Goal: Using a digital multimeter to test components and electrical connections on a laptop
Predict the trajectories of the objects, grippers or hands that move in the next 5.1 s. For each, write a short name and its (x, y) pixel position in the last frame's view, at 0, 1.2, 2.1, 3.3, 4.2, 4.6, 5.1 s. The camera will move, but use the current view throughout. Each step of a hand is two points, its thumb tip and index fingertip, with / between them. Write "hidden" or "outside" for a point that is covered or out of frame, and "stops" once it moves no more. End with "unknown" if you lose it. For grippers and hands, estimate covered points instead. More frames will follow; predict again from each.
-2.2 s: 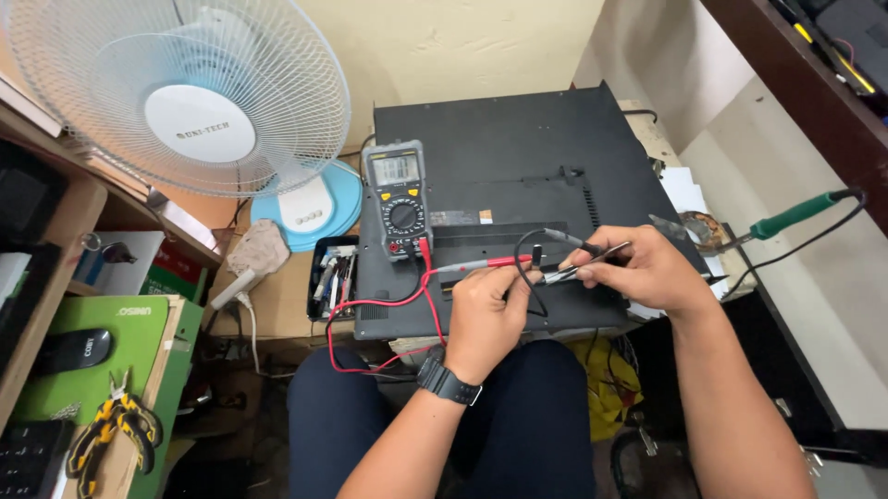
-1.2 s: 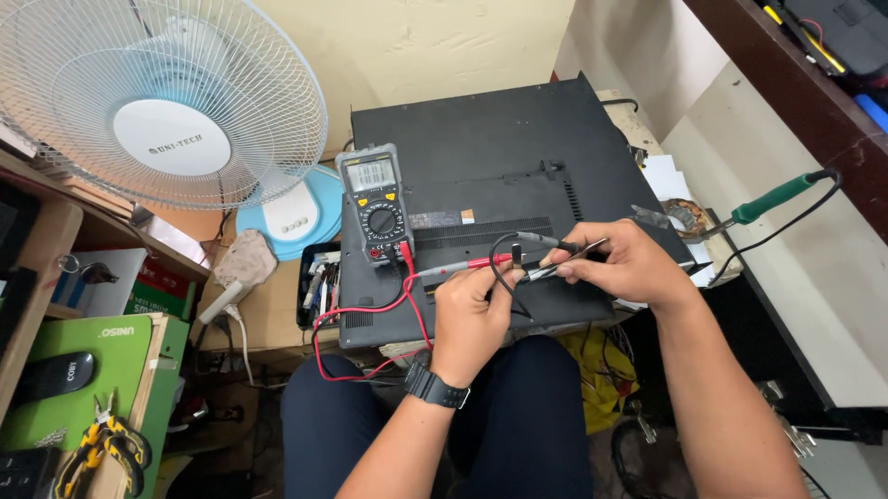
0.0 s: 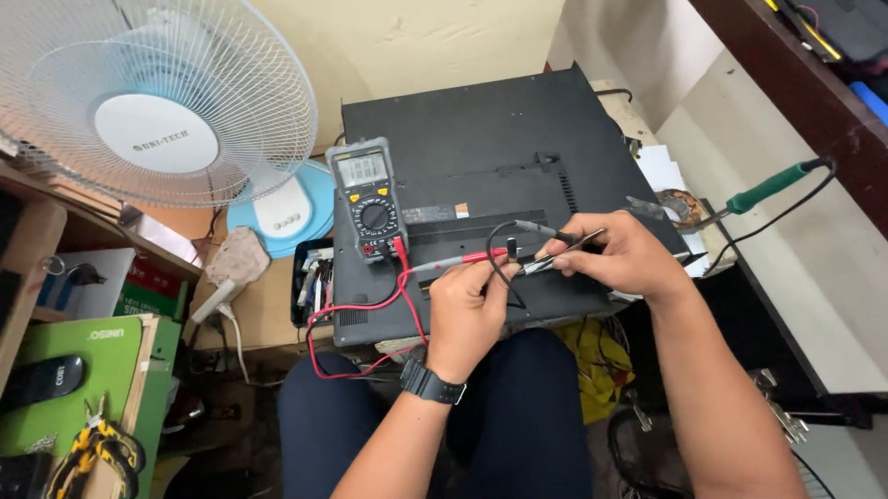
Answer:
black test probe with lead: (555, 234) (571, 224) (585, 230) (573, 226) (571, 236) (559, 239) (554, 239)
silver metal tweezers: (568, 251) (583, 240) (594, 243) (580, 242) (577, 249) (570, 250) (566, 252)
left hand: (512, 264)/(513, 258) (504, 267)/(502, 284) (505, 268)/(507, 278) (506, 268)/(510, 258) stops
right hand: (551, 264)/(548, 253) (567, 255)/(563, 252) (578, 258)/(574, 253) (564, 258)/(563, 251) (561, 264)/(559, 257) (550, 265)/(553, 259) (549, 266)/(550, 257)

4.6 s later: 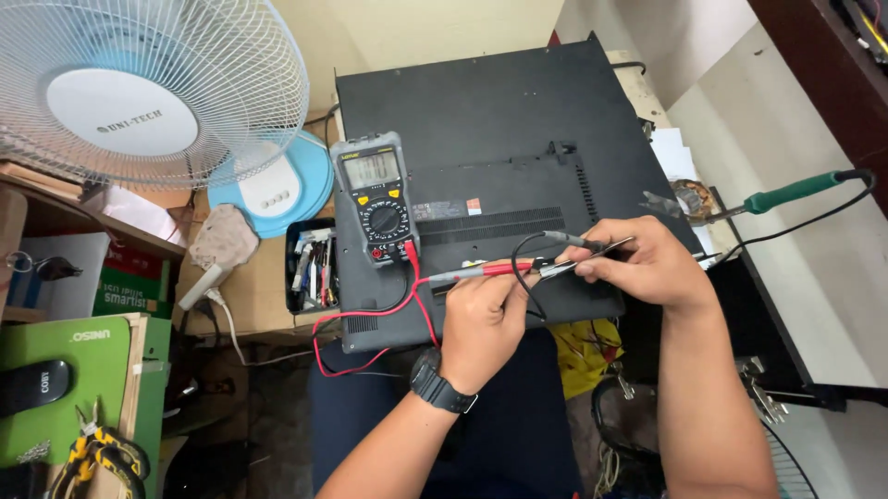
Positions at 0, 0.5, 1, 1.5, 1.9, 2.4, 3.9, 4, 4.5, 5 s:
left hand: (535, 272)/(536, 274) (535, 272)/(536, 271) (527, 272)/(511, 301) (522, 272)/(518, 293) (524, 275)/(530, 268) (525, 273)/(531, 268) (534, 274)/(535, 273) stops

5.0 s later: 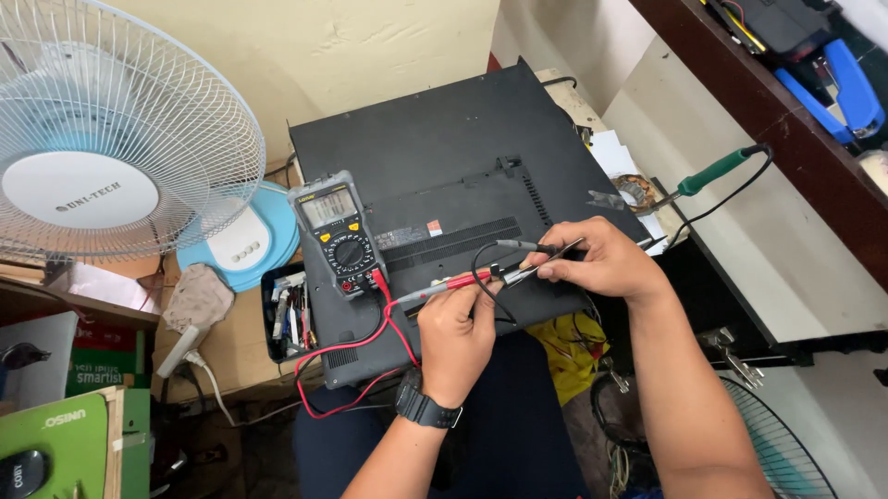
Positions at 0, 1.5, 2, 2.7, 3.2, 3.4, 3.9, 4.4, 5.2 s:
left hand: (494, 285)/(495, 287) (495, 276)/(494, 270) stops

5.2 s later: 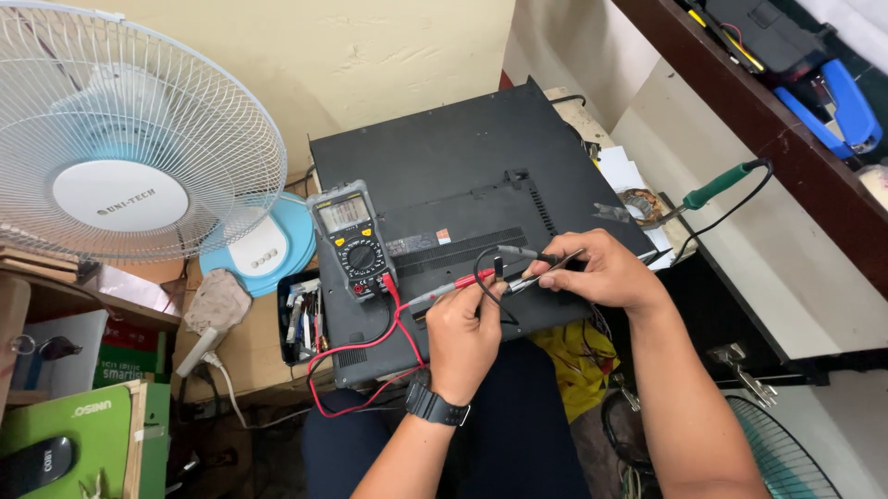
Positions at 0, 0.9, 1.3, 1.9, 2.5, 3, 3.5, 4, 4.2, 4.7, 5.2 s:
red test probe with lead: (455, 284) (435, 246) (442, 244) (437, 255) (406, 332) (347, 379) (260, 478) (326, 449) (382, 445) hidden hidden
black test probe with lead: (537, 256) (522, 214) (504, 227) (479, 226) (478, 297) (425, 350) outside hidden hidden hidden hidden
silver metal tweezers: (552, 268) (546, 253) (536, 265) (524, 232) (514, 297) (479, 344) (435, 322) (301, 379) (280, 362) (240, 429) (248, 436)
silver metal tweezers: hidden (483, 235) (490, 238) (469, 218) (479, 306) (451, 364) (431, 302) (259, 360) (240, 339) (225, 427) (232, 430)
left hand: (500, 283)/(497, 275) (499, 251)/(497, 240) (503, 249)/(494, 228) (500, 244)/(486, 220) (374, 296)/(429, 263) (333, 342)/(389, 333) (291, 458)/(325, 467) (337, 440)/(349, 433) (408, 460)/(391, 404) (232, 437)/(250, 400) (246, 421)/(250, 399)
right hand: (535, 283)/(532, 273) (528, 253)/(529, 252) (523, 239)/(522, 262) (507, 233)/(489, 234) (501, 304)/(476, 299) (466, 352)/(441, 347) (435, 342)/(422, 333) (269, 382)/(260, 369) (250, 362)/(240, 353) (245, 438)/(226, 428) (253, 451)/(240, 431)

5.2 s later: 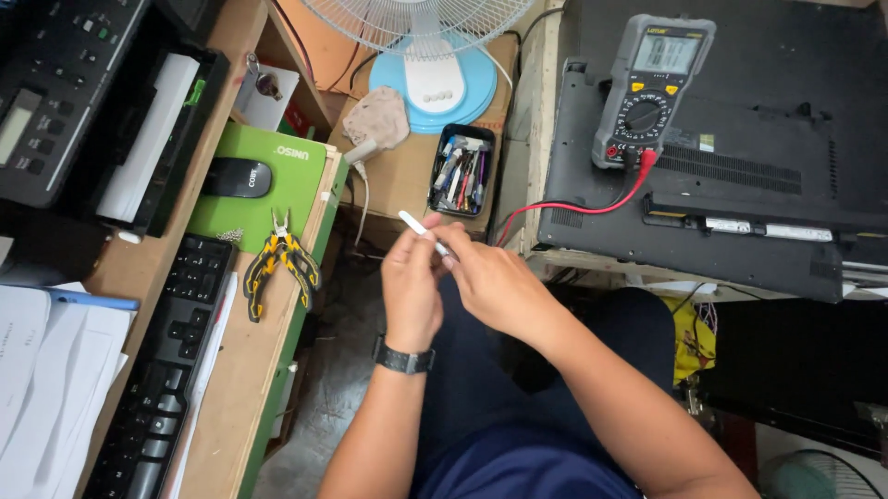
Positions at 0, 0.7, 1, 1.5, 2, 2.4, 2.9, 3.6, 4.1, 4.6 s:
grey digital multimeter: (651, 93) (651, 93) (651, 93) (651, 93) (651, 93) (651, 93) (651, 93) (645, 83) (636, 70) (511, 158)
silver metal tweezers: (437, 247) (436, 242) (447, 245) (455, 162) hidden hidden hidden hidden hidden hidden
silver metal tweezers: (426, 234) (449, 224) (445, 223) (455, 157) hidden hidden hidden hidden hidden hidden
left hand: (433, 233)/(440, 216) (441, 237)/(449, 228) (454, 239)/(457, 222) (456, 183)/(454, 183) (465, 177)/(458, 194) (459, 268)/(462, 261) (549, 177)/(551, 164) (698, 127)/(611, 29) (690, 108)/(622, 10) (575, 208)/(542, 136)
right hand: (452, 260)/(439, 238) (443, 221)/(441, 207) (446, 218)/(442, 215) (490, 337)/(482, 324) (516, 331)/(506, 320) (573, 315)/(563, 299) (705, 301)/(692, 281) (721, 307)/(712, 284) (716, 311)/(705, 287) (698, 301)/(688, 282)

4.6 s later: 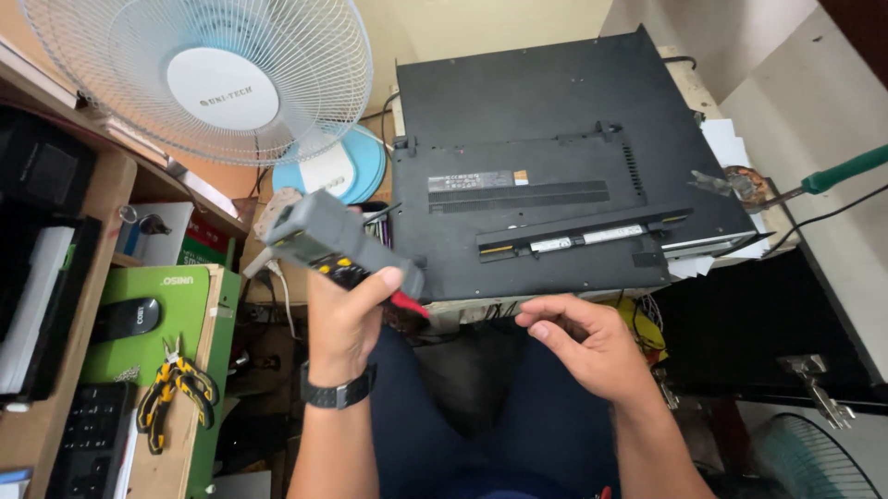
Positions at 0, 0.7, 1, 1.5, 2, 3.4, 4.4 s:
grey digital multimeter: (340, 247) (305, 309) (254, 355) (82, 485) outside outside outside
left hand: (398, 277)/(358, 223) (366, 317)/(341, 288) (308, 342)/(283, 351) (141, 474)/(114, 443) outside outside outside
right hand: (533, 326)/(522, 310) (427, 351)/(417, 320) (350, 380)/(339, 336) (225, 476)/(197, 407) outside outside outside

